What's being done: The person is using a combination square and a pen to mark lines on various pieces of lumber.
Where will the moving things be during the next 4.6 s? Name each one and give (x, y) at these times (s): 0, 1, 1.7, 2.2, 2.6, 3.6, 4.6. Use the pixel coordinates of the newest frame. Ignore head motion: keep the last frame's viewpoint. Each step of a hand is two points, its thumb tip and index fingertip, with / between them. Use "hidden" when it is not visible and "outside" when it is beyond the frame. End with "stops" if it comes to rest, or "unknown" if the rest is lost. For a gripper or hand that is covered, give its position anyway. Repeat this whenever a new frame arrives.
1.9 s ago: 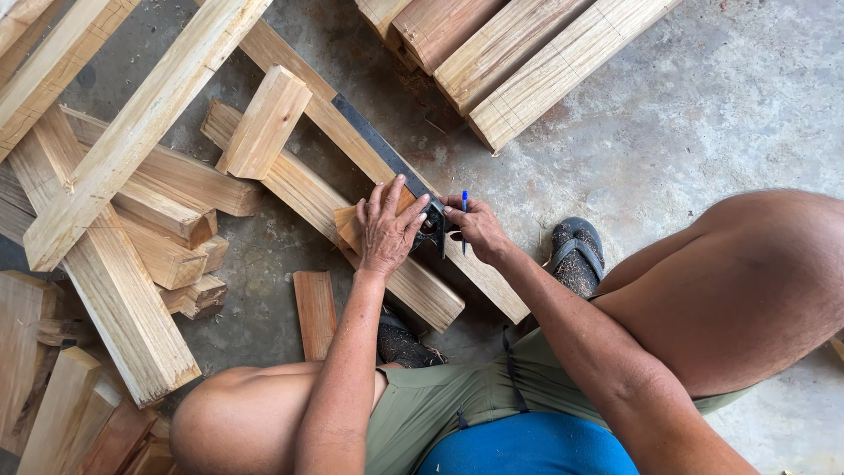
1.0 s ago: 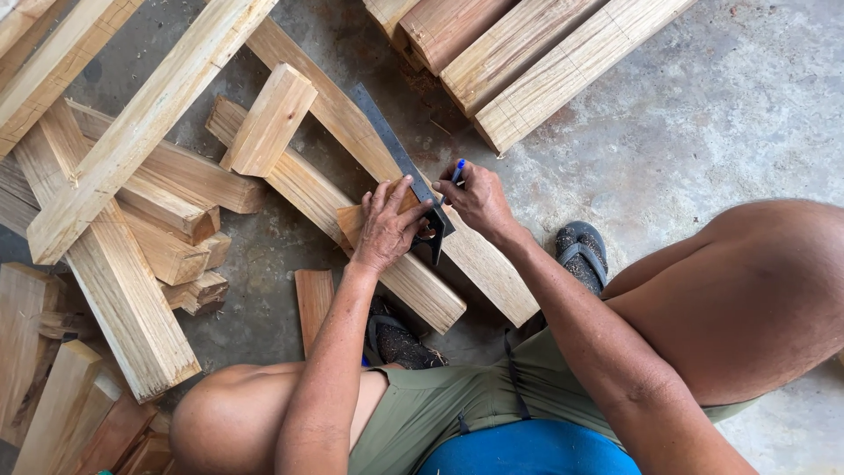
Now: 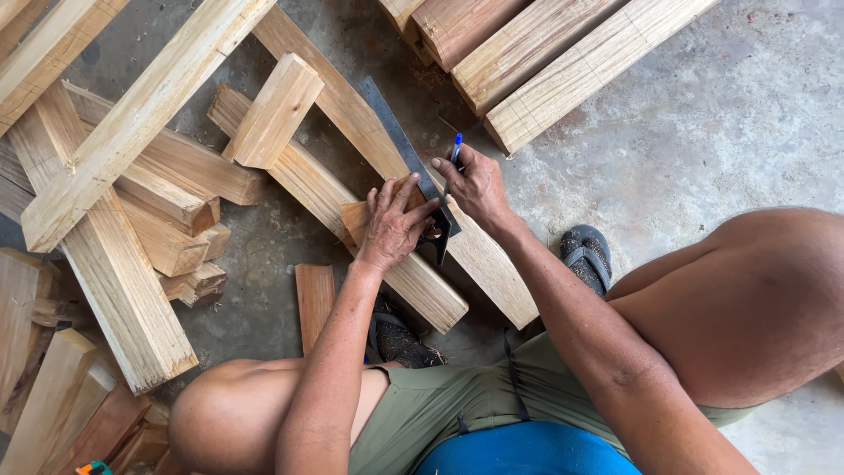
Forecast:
combination square: (418, 173) (364, 210) (351, 266) (418, 235) (392, 232) (384, 208) (383, 202)
blue-capped pen: (452, 161) (419, 251) (405, 286) (455, 273) (442, 251) (449, 252) (451, 251)
short orange-brown wood block: (377, 211) (399, 217) (399, 217) (399, 217) (401, 216) (401, 227) (401, 223)
left hand: (428, 222)/(439, 205) (368, 211)/(354, 196) (331, 239)/(365, 229) (414, 221)/(429, 221) (359, 227)/(352, 224) (436, 246)/(437, 207) (439, 244)/(438, 206)
right hand: (433, 161)/(443, 165) (406, 257)/(404, 248) (413, 293)/(406, 268) (460, 287)/(453, 261) (448, 263)/(438, 236) (440, 265)/(431, 241) (439, 266)/(431, 237)

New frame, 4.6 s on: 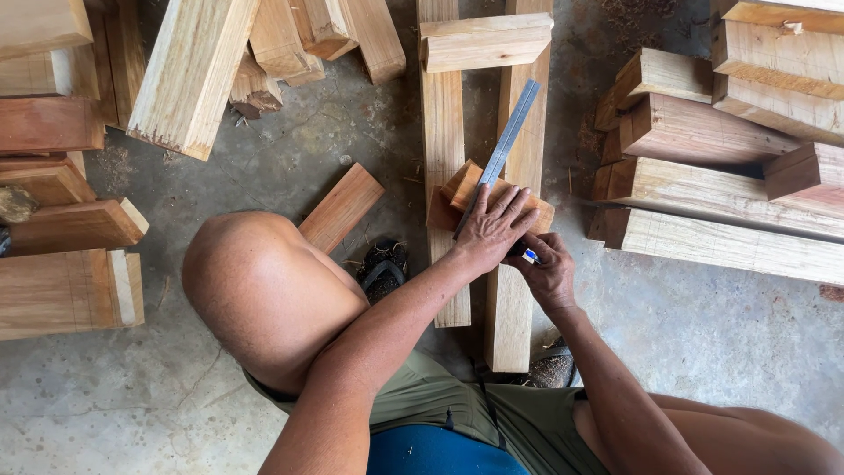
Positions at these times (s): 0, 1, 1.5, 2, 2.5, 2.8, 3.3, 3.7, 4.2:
combination square: (493, 174) (494, 175) (505, 150) (501, 159) (506, 159) (500, 169) (494, 172) stops
blue-capped pen: (527, 255) (578, 216) (481, 171) (475, 170) (465, 203) (450, 221) (534, 242) (524, 248) (519, 251)
short orange-brown wood block: (502, 203) (505, 206) (502, 202) (500, 226) (512, 206) stops
left hand: (511, 242)/(537, 210) (510, 231)/(540, 210) (509, 232)/(523, 212) (512, 252)/(528, 229) (532, 230)/(536, 202) (529, 248)/(542, 209) (509, 231)/(532, 206) stops
right hand: (506, 260)/(519, 233) (556, 226)/(556, 219) (473, 174)/(476, 166) (465, 182)/(479, 177) (469, 204)/(465, 192) (454, 228)/(456, 217) (518, 259)/(529, 233) (510, 261)/(523, 235) (510, 260)/(519, 235)

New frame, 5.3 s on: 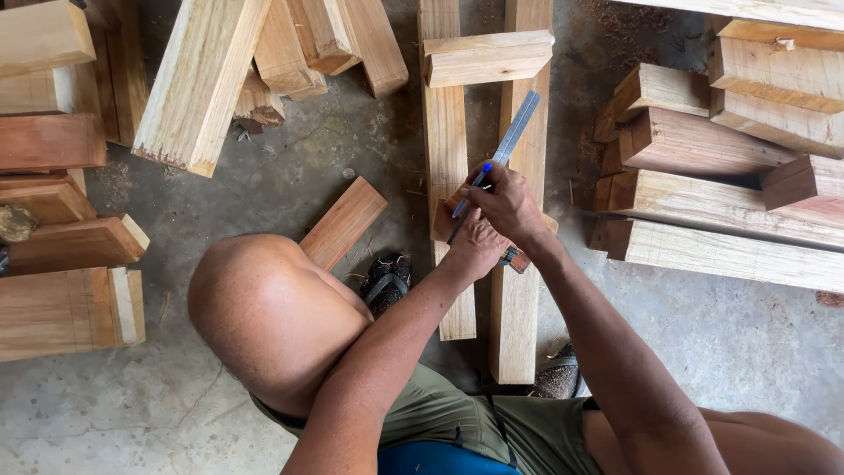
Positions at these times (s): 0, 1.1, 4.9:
combination square: (502, 156) (494, 181) hidden
blue-capped pen: (472, 190) (440, 220) outside
left hand: (499, 242)/(511, 226) (518, 244)/(531, 214) unknown
right hand: (465, 187)/(474, 182) (440, 228)/(452, 219) outside

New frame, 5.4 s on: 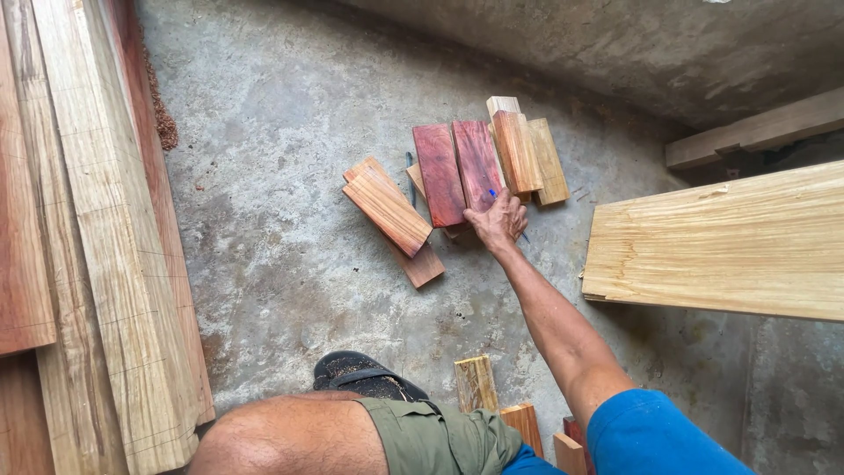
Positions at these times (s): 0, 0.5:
blue-capped pen: (502, 208) (448, 296)
purple-red wood block: (479, 166) (383, 290)
right hand: (462, 214)/(505, 189) (432, 321)/(431, 276)

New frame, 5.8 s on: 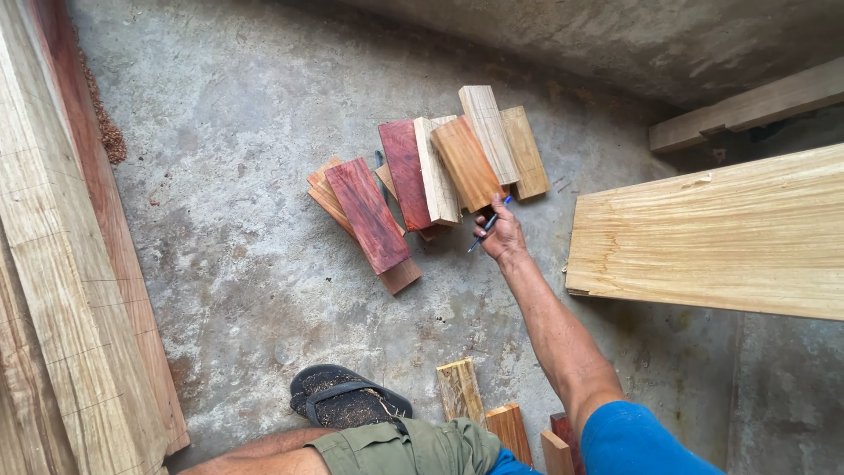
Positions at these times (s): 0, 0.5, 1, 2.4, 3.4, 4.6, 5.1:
blue-capped pen: (489, 224) (474, 196) hidden hidden outside outside outside
orange-tan wood block: (466, 164) (439, 140) hidden hidden hidden hidden hidden
right hand: (498, 191)/(492, 200) (455, 195)/(449, 205) unknown

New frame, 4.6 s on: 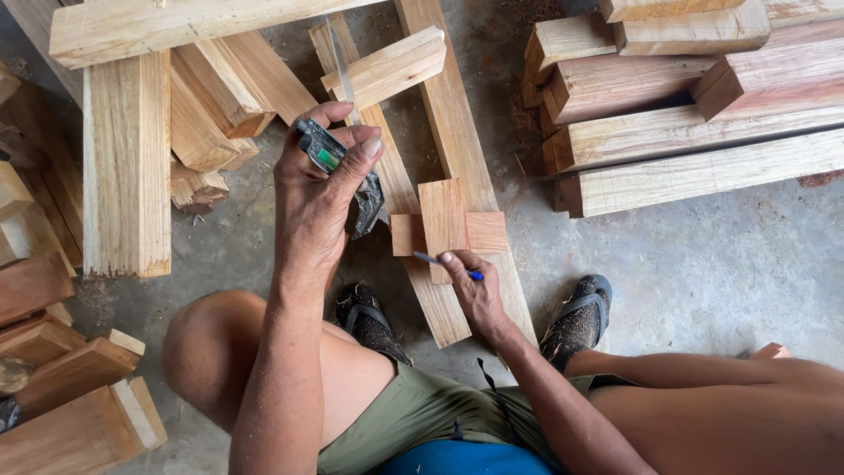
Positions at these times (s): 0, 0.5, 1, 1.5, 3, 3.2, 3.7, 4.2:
combination square: (347, 152) (460, 195) (502, 164) (575, 139) (467, 206) stops
blue-capped pen: (448, 265) (470, 287) (524, 251) (568, 239) (494, 255) (489, 265) stops
short orange-brown wood block: (444, 228) (484, 249) (484, 249) (455, 218) (444, 202) (453, 202) (472, 209) (473, 211)
left hand: (373, 146)/(351, 110) (496, 241)/(472, 203) (475, 236)/(461, 183) (473, 230)/(435, 195) (430, 234)/(431, 175) (438, 234)/(433, 175) (463, 250)/(456, 197) (463, 239)/(468, 211)
right hand: (445, 258)/(437, 259) (497, 240)/(476, 242) (534, 214)/(524, 193) (587, 202)/(590, 178) (492, 228)/(485, 216) (489, 238)/(482, 225) (480, 243)/(474, 234) (483, 243)/(475, 233)

